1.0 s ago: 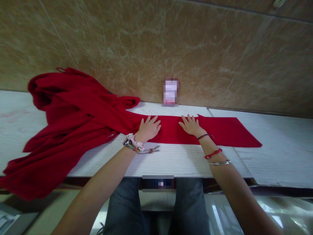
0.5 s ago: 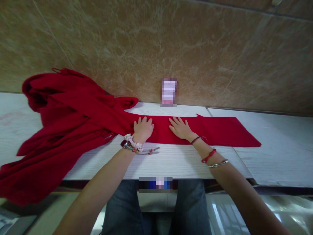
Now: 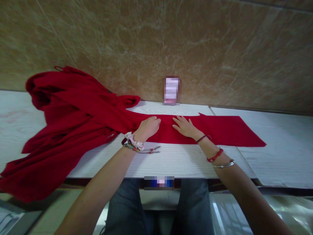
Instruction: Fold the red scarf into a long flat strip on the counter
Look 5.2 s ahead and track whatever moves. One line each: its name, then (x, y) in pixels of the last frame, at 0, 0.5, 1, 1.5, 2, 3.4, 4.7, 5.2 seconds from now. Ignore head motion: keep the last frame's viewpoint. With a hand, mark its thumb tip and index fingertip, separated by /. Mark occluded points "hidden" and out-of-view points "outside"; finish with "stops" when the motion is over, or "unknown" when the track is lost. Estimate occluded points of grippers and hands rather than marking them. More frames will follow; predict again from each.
red scarf: (166, 129) (168, 130) (167, 130) (169, 130) (167, 129) (169, 130) (171, 135) (166, 129)
left hand: (157, 124)/(158, 125) (161, 126)/(164, 127) (159, 126)/(162, 127) (163, 127)/(165, 126) (158, 124)/(159, 124) (158, 127)/(162, 128) (160, 129)/(168, 133) (143, 123)/(149, 127)

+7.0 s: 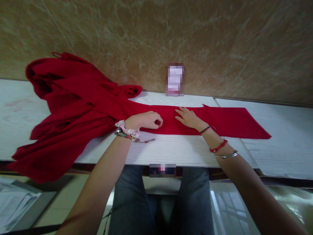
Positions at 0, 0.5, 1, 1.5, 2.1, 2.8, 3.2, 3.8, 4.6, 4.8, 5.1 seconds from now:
left hand: (155, 126)/(157, 129) (165, 121)/(168, 115) (166, 118)/(164, 110) (169, 121)/(160, 110) (169, 119)/(162, 109) (166, 116)/(162, 107) (167, 114)/(164, 108) (158, 112)/(149, 106) (164, 115)/(156, 105) (168, 119)/(160, 109) unknown
right hand: (176, 117)/(175, 110) (176, 117)/(175, 111) (174, 117)/(173, 110) (176, 119)/(175, 110) (180, 115)/(179, 108) (181, 114)/(181, 106) (172, 120)/(171, 112) (172, 120)/(171, 112) (171, 121)/(170, 112) (172, 120)/(172, 112) (175, 118)/(174, 109)

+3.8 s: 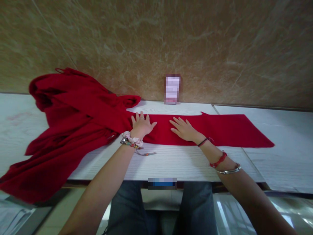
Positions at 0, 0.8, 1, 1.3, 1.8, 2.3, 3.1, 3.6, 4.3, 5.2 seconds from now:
red scarf: (165, 129) (166, 130) (168, 131) (169, 130) (169, 130) (171, 130) (168, 130) (170, 129) (166, 130) (171, 125)
left hand: (156, 121)/(148, 115) (162, 124)/(155, 114) (167, 128)/(159, 117) unknown
right hand: (171, 129)/(170, 121) (170, 130)/(169, 120) (171, 129)/(171, 120) (174, 126)/(173, 118) (178, 125)/(177, 116) (181, 123)/(183, 116) (173, 126)/(173, 117) (196, 117)/(202, 111) (168, 137)/(166, 125) (180, 131)/(176, 131)

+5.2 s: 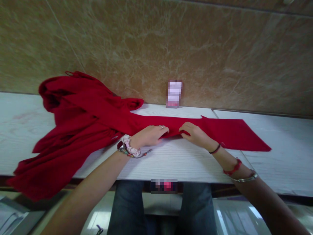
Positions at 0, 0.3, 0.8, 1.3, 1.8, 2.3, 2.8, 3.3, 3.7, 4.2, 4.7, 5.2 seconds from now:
red scarf: (173, 127) (172, 127) (172, 127) (173, 127) (170, 128) (170, 129) (170, 130) (172, 129) (171, 129) (169, 131) stops
left hand: (163, 138)/(166, 135) (161, 134)/(163, 131) (161, 131)/(161, 129) (163, 135)/(164, 131) (161, 135)/(164, 132) (158, 137)/(165, 140) (159, 140)/(161, 143) (164, 139)/(167, 140) (165, 140)/(167, 143) (160, 136)/(163, 138) (152, 134)/(157, 138) (152, 131)/(157, 135)
right hand: (182, 134)/(178, 134) (182, 135)/(180, 133) (182, 134)/(180, 133) (181, 133)/(179, 135) (178, 136)/(175, 134) (178, 139)/(171, 140) (175, 143)/(170, 144) (175, 144)/(169, 145) (175, 145)/(170, 146) (176, 144)/(171, 146) stops

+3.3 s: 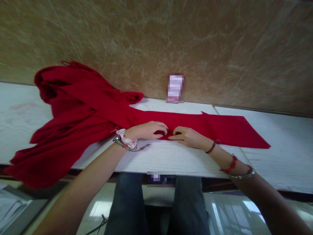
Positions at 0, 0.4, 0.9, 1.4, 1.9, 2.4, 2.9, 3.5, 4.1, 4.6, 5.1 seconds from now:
left hand: (163, 134)/(166, 135) (164, 135)/(166, 138) (159, 130)/(161, 132) (151, 128)/(155, 132) (150, 125)/(156, 130) (155, 131)/(158, 135) (163, 134)/(168, 133) (162, 133)/(164, 130) (162, 132)/(163, 131) (160, 134)/(160, 135) (159, 136)/(162, 138)
right hand: (174, 139)/(168, 140) (174, 139)/(168, 140) (175, 139)/(169, 140) (175, 139)/(171, 141) (175, 139)/(171, 141) (175, 139)/(171, 141) (176, 139)/(172, 142) (176, 130)/(173, 130) (169, 132)/(170, 132) (169, 134)/(171, 134) (169, 139)/(167, 139)

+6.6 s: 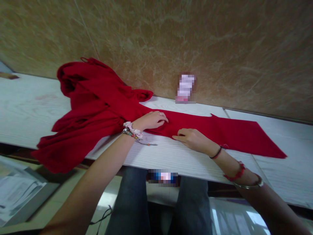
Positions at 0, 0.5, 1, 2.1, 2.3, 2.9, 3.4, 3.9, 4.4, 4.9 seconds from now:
left hand: (164, 123)/(168, 124) (168, 124)/(169, 125) (161, 118)/(163, 113) (169, 124)/(172, 118) (164, 119)/(164, 113) (170, 118)/(170, 113) (174, 121)/(174, 115) (174, 122)/(171, 114) unknown
right hand: (177, 140)/(174, 139) (177, 140)/(173, 139) (177, 141)/(173, 139) (177, 140)/(173, 139) (177, 140)/(173, 139) (178, 140)/(172, 139) (179, 138)/(174, 139) (183, 131)/(183, 121) (183, 121)/(183, 115) (182, 125)/(181, 116)

